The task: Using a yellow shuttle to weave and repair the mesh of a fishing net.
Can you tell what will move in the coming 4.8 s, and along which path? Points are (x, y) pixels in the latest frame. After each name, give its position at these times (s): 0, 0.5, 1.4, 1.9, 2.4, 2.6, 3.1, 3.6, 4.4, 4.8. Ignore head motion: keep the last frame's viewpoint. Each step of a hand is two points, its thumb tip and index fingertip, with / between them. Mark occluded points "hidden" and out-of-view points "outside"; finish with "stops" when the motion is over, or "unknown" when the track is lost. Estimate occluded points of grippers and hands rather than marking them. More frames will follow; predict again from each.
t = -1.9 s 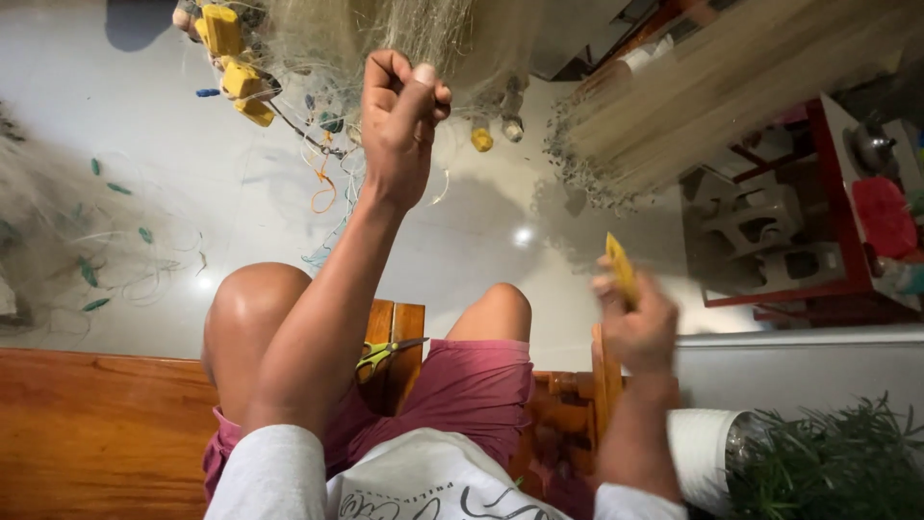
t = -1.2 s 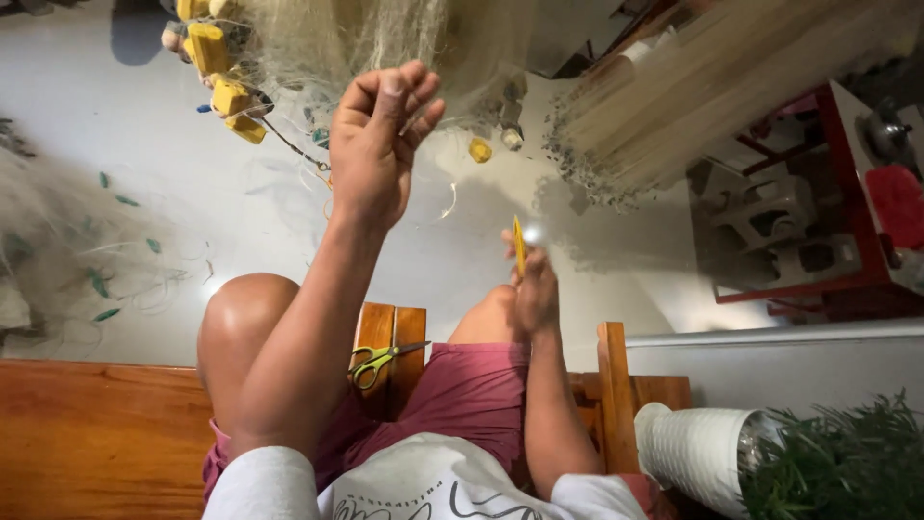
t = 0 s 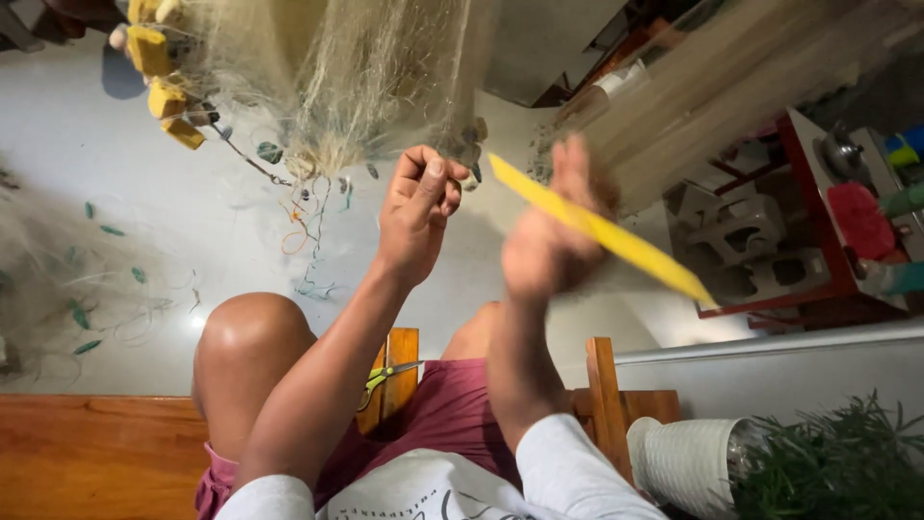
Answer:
yellow netting shuttle: (599, 228) (498, 217) (599, 203) (484, 309) (521, 320) (521, 351) (497, 161) (441, 118) (512, 271) (486, 309)
pale fishing net with yellow floats: (346, 69) (356, 78) (352, 79) (350, 92) (353, 97) (360, 96) (373, 82) (387, 61) (365, 56) (366, 71)
left hand: (435, 164)/(438, 164) (419, 160)/(416, 156) (403, 145)/(385, 144) (388, 160)/(387, 154) (385, 170)/(380, 178) (423, 190)/(396, 183) (383, 138)/(377, 157) (431, 120)/(417, 133) (428, 108)/(390, 110) (417, 126)/(413, 117)
right hand: (562, 212)/(580, 184) (508, 231)/(494, 244) (570, 214)/(573, 199) (459, 303)/(451, 300) (484, 319)/(471, 319) (480, 358)/(467, 352) (512, 160)/(509, 137) (435, 141)/(448, 93) (507, 288)/(502, 271) (454, 306)/(443, 299)

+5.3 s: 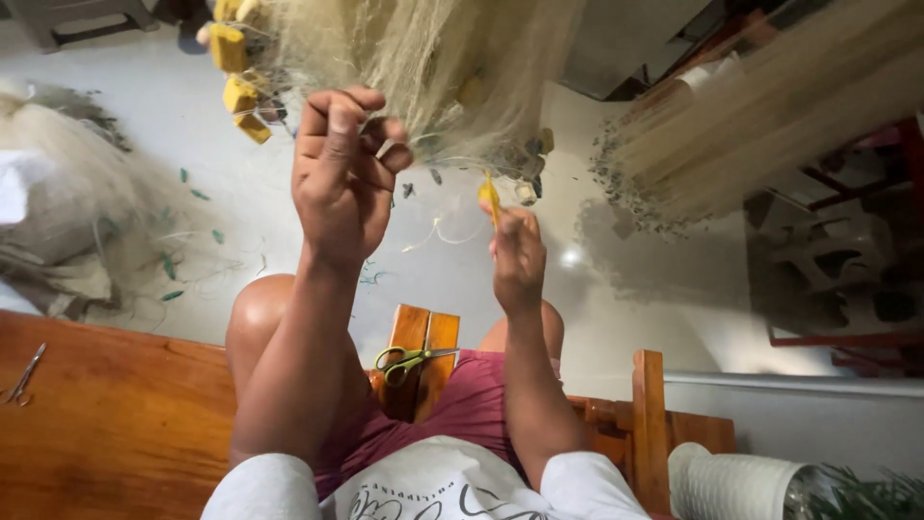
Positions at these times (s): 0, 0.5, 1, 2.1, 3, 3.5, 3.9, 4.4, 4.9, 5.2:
yellow netting shuttle: (492, 202) (467, 105) (699, 260) (626, 193) (505, 284) (506, 301) (564, 322) (545, 184) (486, 106) (525, 84)
pale fishing net with yellow floats: (422, 61) (430, 46) (431, 41) (424, 65) (442, 69) (441, 70) (437, 69) (415, 69) (395, 47) (406, 39)
left hand: (346, 114)/(354, 116) (375, 113)/(388, 128) (466, 113)/(463, 117) (449, 133)/(433, 135) (440, 144)/(442, 133) (438, 142)/(438, 136) (454, 163)/(437, 159) (431, 124)/(430, 144) (459, 107)/(448, 123) (475, 87)/(460, 106)
right hand: (508, 222)/(483, 210) (477, 127)/(470, 128) (621, 229)/(637, 201) (623, 201)/(602, 182) (485, 280)/(477, 268) (479, 294)/(468, 285) (512, 311)/(504, 304) (569, 192)/(544, 174) (487, 117)/(509, 67) (514, 96)/(520, 64)

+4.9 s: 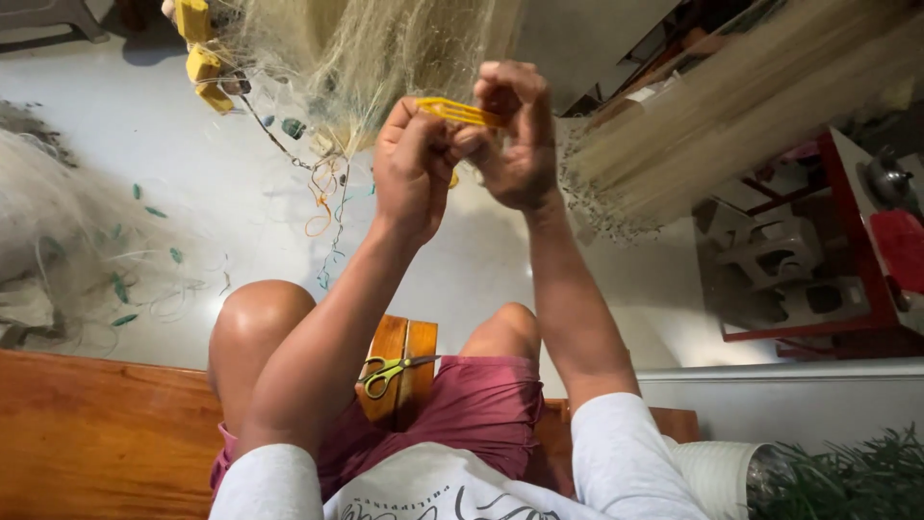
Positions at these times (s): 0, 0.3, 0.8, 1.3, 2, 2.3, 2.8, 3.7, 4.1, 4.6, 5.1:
yellow netting shuttle: (465, 113) (501, 92) (620, 167) (564, 274) (510, 142) (468, 133) (678, 148) (491, 201) (430, 118) (514, 54) (535, 256)
pale fishing net with yellow floats: (375, 58) (385, 51) (402, 55) (428, 71) (415, 68) (407, 60) (403, 60) (419, 66) (402, 62) (367, 66) (387, 61)
left hand: (437, 115)/(426, 130) (452, 96)/(438, 114) (442, 89)/(426, 98) (471, 129)/(435, 136) (437, 135)/(425, 152) (459, 138)/(445, 144) (438, 105)/(428, 118) (415, 111)/(416, 115) (366, 119)/(376, 122) (415, 124)/(415, 128) (491, 152)/(452, 132)
right hand: (466, 122)/(486, 77) (491, 103)/(496, 74) (610, 192)/(623, 165) (521, 258)/(512, 252) (518, 135)/(522, 129) (473, 158)/(482, 104) (646, 190)/(633, 173) (510, 207)/(463, 194) (448, 135)/(428, 143) (491, 73)/(494, 44) (522, 269)/(533, 238)

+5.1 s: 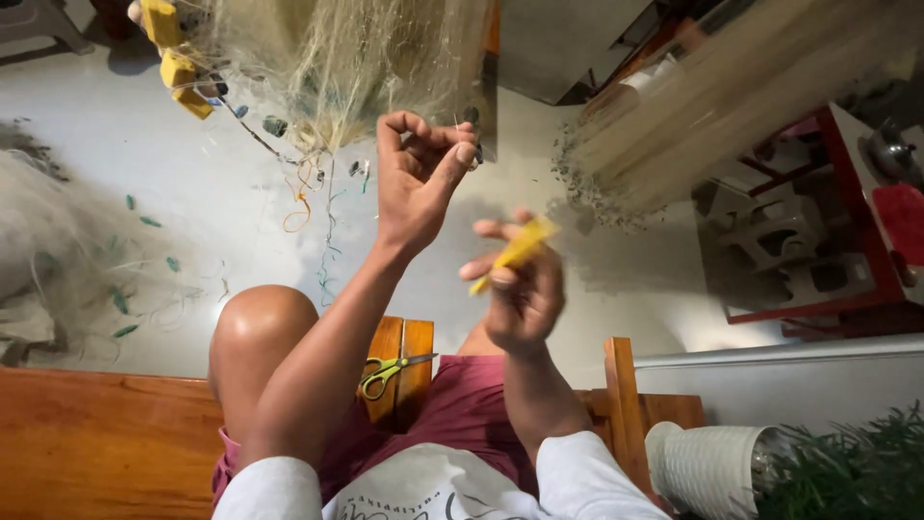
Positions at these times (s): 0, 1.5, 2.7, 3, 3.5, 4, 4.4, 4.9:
yellow netting shuttle: (514, 253) (483, 235) (461, 304) (477, 142) (433, 76) (600, 38) (488, 197) (506, 213)
pale fishing net with yellow floats: (354, 61) (391, 78) (367, 80) (371, 60) (372, 30) (356, 37) (374, 44) (380, 50)
left hand: (467, 148)/(427, 130) (395, 143)/(383, 137) (423, 175)/(375, 149) (374, 112)/(366, 128) (428, 87)/(410, 99) (428, 78)/(397, 81) (444, 100)/(408, 102) (440, 114)/(438, 108)
right hand: (501, 267)/(511, 234) (462, 236)/(455, 228) (485, 337)/(435, 273) (482, 141)/(476, 122) (436, 99)/(441, 51) (582, 91)/(577, 92) (471, 201)/(459, 197) (475, 207)/(465, 201)

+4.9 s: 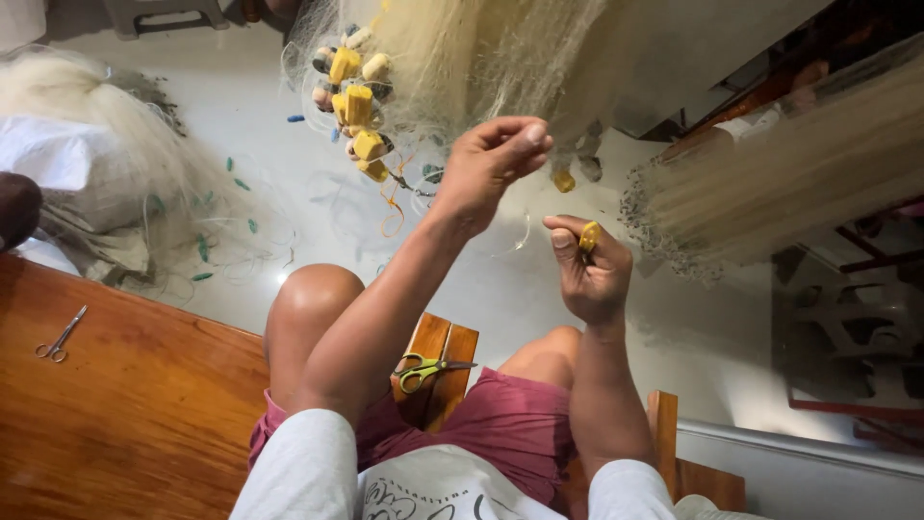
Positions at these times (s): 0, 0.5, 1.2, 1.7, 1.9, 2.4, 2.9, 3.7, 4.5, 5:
yellow netting shuttle: (589, 238) (645, 203) (604, 153) (538, 71) (565, 60) (663, 237) (564, 142) (637, 121) (557, 225) (549, 248)
pale fishing net with yellow floats: (498, 61) (531, 71) (559, 41) (551, 22) (535, 26) (506, 49) (511, 46) (548, 50) (528, 81) (499, 80)
left hand: (542, 130)/(540, 124) (485, 135)/(470, 120) (490, 108)/(473, 79) (477, 95)/(473, 86) (500, 120)/(495, 113) (554, 156)/(525, 141) (525, 120)/(501, 115) (521, 108)/(496, 109) (503, 136)/(489, 129) (507, 159)/(491, 149)
right hand: (559, 227)/(549, 219) (641, 226)/(601, 199) (605, 181)/(584, 161) (550, 90)/(542, 76) (579, 87)/(584, 74) (644, 234)/(627, 232) (578, 154)/(569, 143) (622, 126)/(624, 107) (542, 219)/(534, 214) (529, 241)/(521, 237)

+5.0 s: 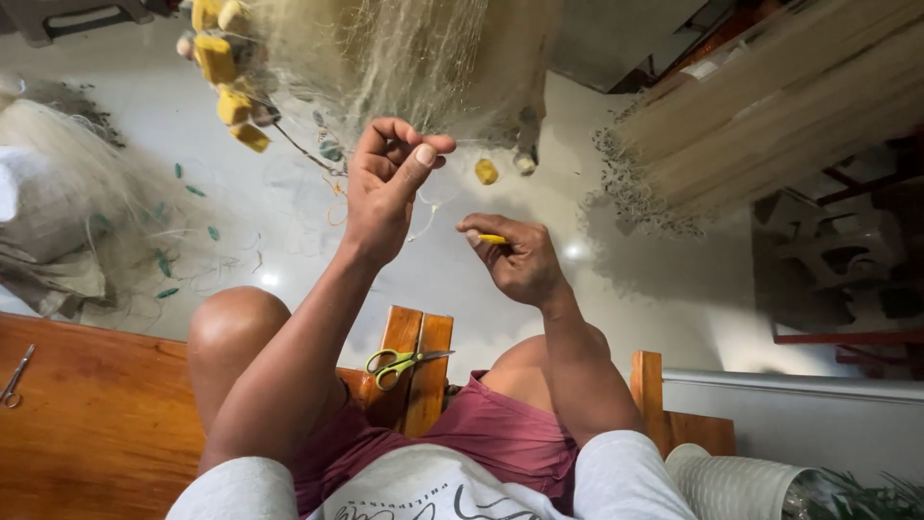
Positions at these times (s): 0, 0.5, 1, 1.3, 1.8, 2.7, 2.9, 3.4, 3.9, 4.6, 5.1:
yellow netting shuttle: (489, 238) (537, 229) (524, 108) (490, 71) (501, 69) (682, 267) (753, 257) (656, 258) (615, 249) (515, 127) (527, 75)
pale fishing net with yellow floats: (404, 61) (389, 45) (396, 24) (412, 7) (431, 11) (439, 44) (447, 49) (490, 85) (503, 51) (432, 17) (407, 34)
left hand: (427, 149)/(411, 139) (436, 136)/(405, 124) (432, 77)/(415, 99) (444, 72)/(420, 81) (465, 69)/(439, 83) (490, 104)/(454, 99) (495, 104)/(493, 98) (396, 78)/(394, 82) (436, 67)/(424, 74) (475, 106)/(447, 109) (506, 137)/(482, 141)
right hand: (468, 233)/(458, 231) (498, 217)/(490, 216) (529, 107)/(524, 87) (498, 59)/(501, 52) (495, 86)/(496, 60) (681, 282)/(675, 264) (773, 307)/(805, 295) (663, 269)/(649, 246) (616, 258)/(602, 240) (524, 136)/(518, 131) (532, 101)/(553, 72)

